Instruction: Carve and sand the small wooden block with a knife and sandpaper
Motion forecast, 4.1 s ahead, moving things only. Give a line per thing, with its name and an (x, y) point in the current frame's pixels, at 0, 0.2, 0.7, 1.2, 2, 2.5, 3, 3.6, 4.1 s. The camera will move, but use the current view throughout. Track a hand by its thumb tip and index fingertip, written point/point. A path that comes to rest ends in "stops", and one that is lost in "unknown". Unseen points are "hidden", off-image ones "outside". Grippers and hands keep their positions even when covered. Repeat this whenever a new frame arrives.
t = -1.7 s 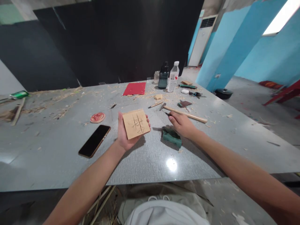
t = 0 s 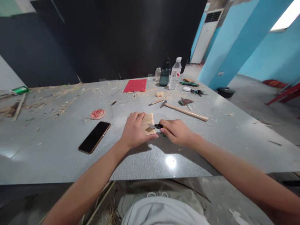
small carved wooden block: (147, 124) (147, 124) (151, 128) (147, 123) (148, 126) (154, 136) (147, 125) (148, 123) (159, 141)
yellow and black utility knife: (163, 128) (163, 127) (180, 109) (166, 128) (166, 129) (180, 109) (165, 129) (166, 123) (193, 102)
left hand: (159, 137)/(148, 115) (158, 134)/(147, 115) (162, 140)/(154, 120) (154, 130)/(150, 117) (160, 140)/(151, 118) (163, 156)/(160, 125) (159, 139)/(149, 116) (158, 134)/(148, 114) (165, 163)/(165, 130)
right hand: (159, 129)/(162, 130) (157, 128)/(161, 129) (175, 109)/(175, 113) (160, 130)/(161, 131) (160, 131)/(161, 132) (174, 110)/(176, 114) (159, 129)/(161, 130) (160, 125)/(161, 125) (188, 100)/(186, 106)

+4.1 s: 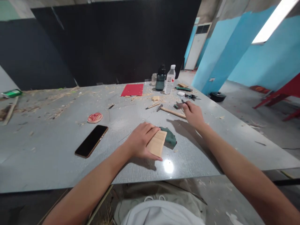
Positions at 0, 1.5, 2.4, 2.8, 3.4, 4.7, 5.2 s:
small carved wooden block: (156, 143) (145, 134) (146, 134) (145, 128) (143, 129) (145, 133) (147, 135)
yellow and black utility knife: (186, 106) (166, 124) (163, 136) (162, 129) (160, 131) (164, 128) (163, 135)
left hand: (162, 165)/(161, 132) (154, 151)/(150, 122) (156, 154)/(150, 122) (157, 149)/(148, 119) (152, 148)/(146, 119) (154, 148)/(149, 122) (157, 153)/(152, 123)
right hand: (181, 104)/(180, 109) (160, 123)/(164, 127) (158, 141)/(160, 138) (159, 122)/(163, 124) (155, 131)/(161, 135) (156, 128)/(161, 131) (157, 139)/(159, 139)

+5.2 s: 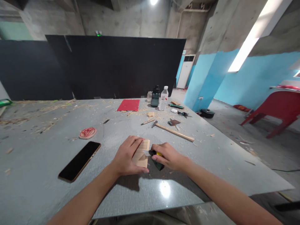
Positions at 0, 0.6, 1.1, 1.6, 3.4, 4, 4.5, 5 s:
small carved wooden block: (142, 154) (149, 164) (141, 150) (141, 152) hidden outside outside (138, 145)
yellow and black utility knife: (158, 154) (176, 125) (158, 152) (157, 154) (161, 141) stops
left hand: (151, 174)/(147, 140) (155, 190)/(155, 150) (150, 168)/(145, 139) (147, 171)/(146, 141) unknown
right hand: (151, 159)/(153, 158) (170, 124)/(172, 131) (149, 152)/(155, 155) (151, 157)/(155, 157) (155, 141)/(159, 144) stops

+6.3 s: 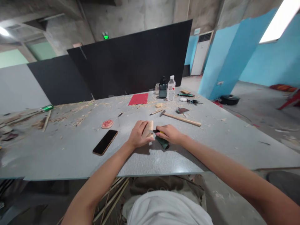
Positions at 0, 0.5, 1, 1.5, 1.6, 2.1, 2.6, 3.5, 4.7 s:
small carved wooden block: (148, 129) (157, 139) (142, 127) (145, 130) (145, 130) (147, 131) (162, 149) (147, 131) (147, 132)
yellow and black utility knife: (160, 133) (182, 113) (163, 126) (160, 132) (161, 132) (160, 134) (186, 111) (167, 126) (163, 132)
left hand: (155, 138)/(150, 122) (161, 156)/(161, 131) (148, 135)/(144, 120) (151, 137)/(148, 122) (151, 138)/(148, 122) (155, 142)/(150, 122) (163, 165)/(166, 136) (154, 141)/(151, 122) (155, 143)/(150, 123)
right hand: (154, 134)/(157, 135) (176, 111)/(176, 115) (157, 128)/(160, 128) (155, 133)/(157, 133) (154, 134)/(157, 134) (155, 135)/(158, 136) (180, 107)/(177, 112) (161, 126)/(164, 128) (157, 135)/(162, 138)

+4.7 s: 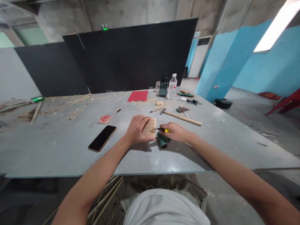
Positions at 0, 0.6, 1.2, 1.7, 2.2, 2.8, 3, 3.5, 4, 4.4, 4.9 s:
small carved wooden block: (149, 129) (151, 130) (152, 131) (151, 130) (151, 129) (152, 127) (154, 126) (150, 123) (151, 126) (165, 143) (149, 126)
yellow and black utility knife: (165, 130) (178, 123) (168, 129) (165, 137) (165, 136) (165, 133) (166, 132) (167, 129) (164, 130) (184, 111) (163, 133)
left hand: (157, 141)/(153, 120) (157, 143)/(155, 121) (159, 145)/(156, 122) (157, 141)/(153, 120) (158, 140)/(154, 120) (161, 136)/(155, 119) (162, 137)/(156, 120) (158, 132)/(151, 116) (160, 137)/(153, 117) (169, 161)/(168, 130) (157, 136)/(152, 117)
right hand: (160, 133)/(165, 136) (165, 122)/(174, 128) (162, 130)/(167, 134) (161, 138)/(163, 140) (161, 139)/(162, 140) (162, 135)/(162, 136) (164, 133)/(161, 132) (162, 130)/(162, 128) (157, 132)/(160, 133) (177, 108)/(177, 115) (156, 133)/(162, 137)

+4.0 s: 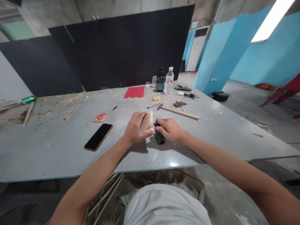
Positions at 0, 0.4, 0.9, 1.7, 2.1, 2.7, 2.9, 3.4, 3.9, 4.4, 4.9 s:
small carved wooden block: (147, 122) (161, 139) (145, 122) (158, 140) (144, 124) (147, 126) (148, 126) (147, 122) (145, 124) (142, 121) (142, 121)
yellow and black utility knife: (161, 126) (180, 105) (159, 129) (175, 106) (161, 119) (161, 127) (162, 124) (161, 120) (169, 115) (169, 120) (173, 119)
left hand: (156, 133)/(149, 113) (166, 156)/(164, 126) (153, 132)/(147, 113) (161, 153)/(162, 125) (152, 135)/(148, 116) (155, 140)/(151, 116) (156, 138)/(151, 115) (156, 130)/(150, 115) (138, 111)/(155, 121) (131, 108)/(148, 114) (134, 109)/(148, 116)
right hand: (154, 128)/(157, 129) (173, 102)/(174, 110) (153, 129)/(159, 133) (168, 105)/(169, 112) (156, 118)/(160, 125) (154, 127)/(159, 130) (155, 125)/(159, 127) (153, 120)/(157, 121) (163, 115)/(167, 116) (158, 129)/(158, 123) (159, 137)/(158, 131)

